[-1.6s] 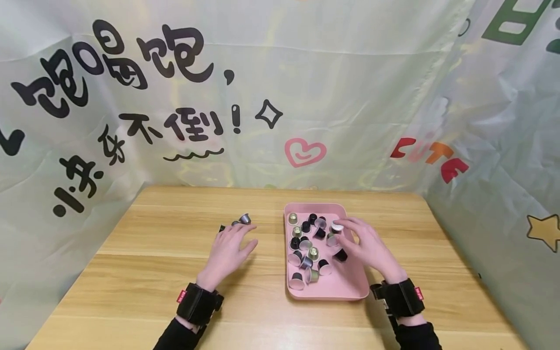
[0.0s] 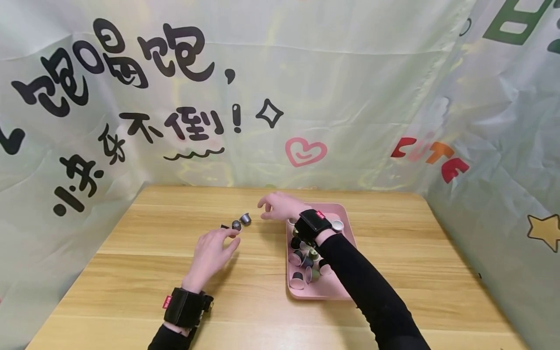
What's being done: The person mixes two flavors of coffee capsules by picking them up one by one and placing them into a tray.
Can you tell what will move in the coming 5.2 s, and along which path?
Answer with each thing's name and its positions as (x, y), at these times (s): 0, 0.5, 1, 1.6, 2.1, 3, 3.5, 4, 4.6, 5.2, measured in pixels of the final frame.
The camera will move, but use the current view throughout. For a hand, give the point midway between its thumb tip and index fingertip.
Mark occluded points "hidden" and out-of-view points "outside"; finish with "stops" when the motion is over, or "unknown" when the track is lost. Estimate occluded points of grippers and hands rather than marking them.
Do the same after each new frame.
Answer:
blue metallic coffee capsule: (246, 219) (246, 219) (243, 219) (246, 221) (251, 221) (279, 214) (313, 219) (327, 228) (329, 238) (323, 249)
right hand: (263, 213) (250, 214) (245, 218) (253, 225) (258, 226) (277, 219) (311, 222) (328, 235) (330, 244) (331, 238)

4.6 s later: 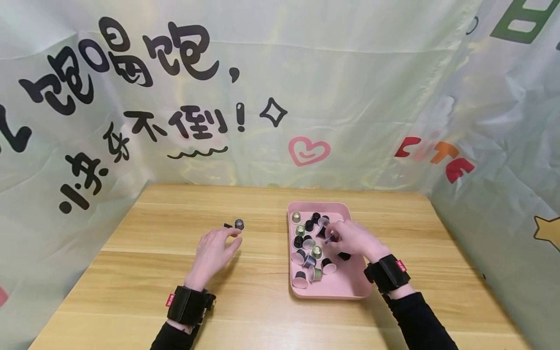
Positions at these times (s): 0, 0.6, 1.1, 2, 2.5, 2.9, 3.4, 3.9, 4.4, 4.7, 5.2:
blue metallic coffee capsule: (333, 237) (326, 248) stops
blue metallic coffee capsule: (239, 225) (239, 225) (239, 225) (239, 225) (240, 223) (241, 223) (241, 224) (245, 225) (255, 223) (266, 223) (302, 242)
left hand: (245, 236) (244, 236) (242, 229) (245, 221) (248, 222) (249, 223) (248, 225) (250, 225) (261, 223) (273, 224) (309, 244)
right hand: (334, 243) (335, 237) (340, 238) (348, 237) (351, 237) (351, 237) (350, 237) (351, 237) (352, 235) (353, 233) (358, 227)

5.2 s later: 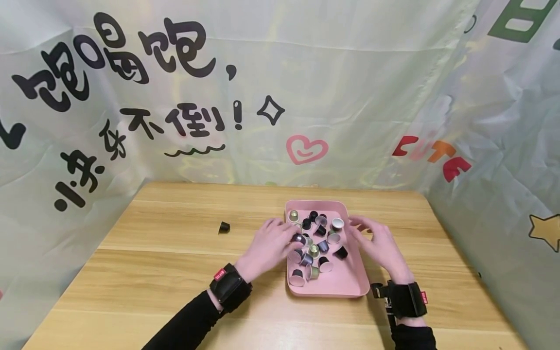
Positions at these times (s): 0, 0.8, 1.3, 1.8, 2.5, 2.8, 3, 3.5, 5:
blue metallic coffee capsule: (299, 240) (329, 272) (331, 281) stops
black coffee capsule: (224, 227) (224, 227) (224, 227) (224, 227) (224, 227) (224, 227) (227, 228) (227, 230) (279, 245)
left hand: (306, 242) (336, 275) (332, 269) (298, 246) (238, 227) (234, 227) (234, 228) (234, 230) (288, 250)

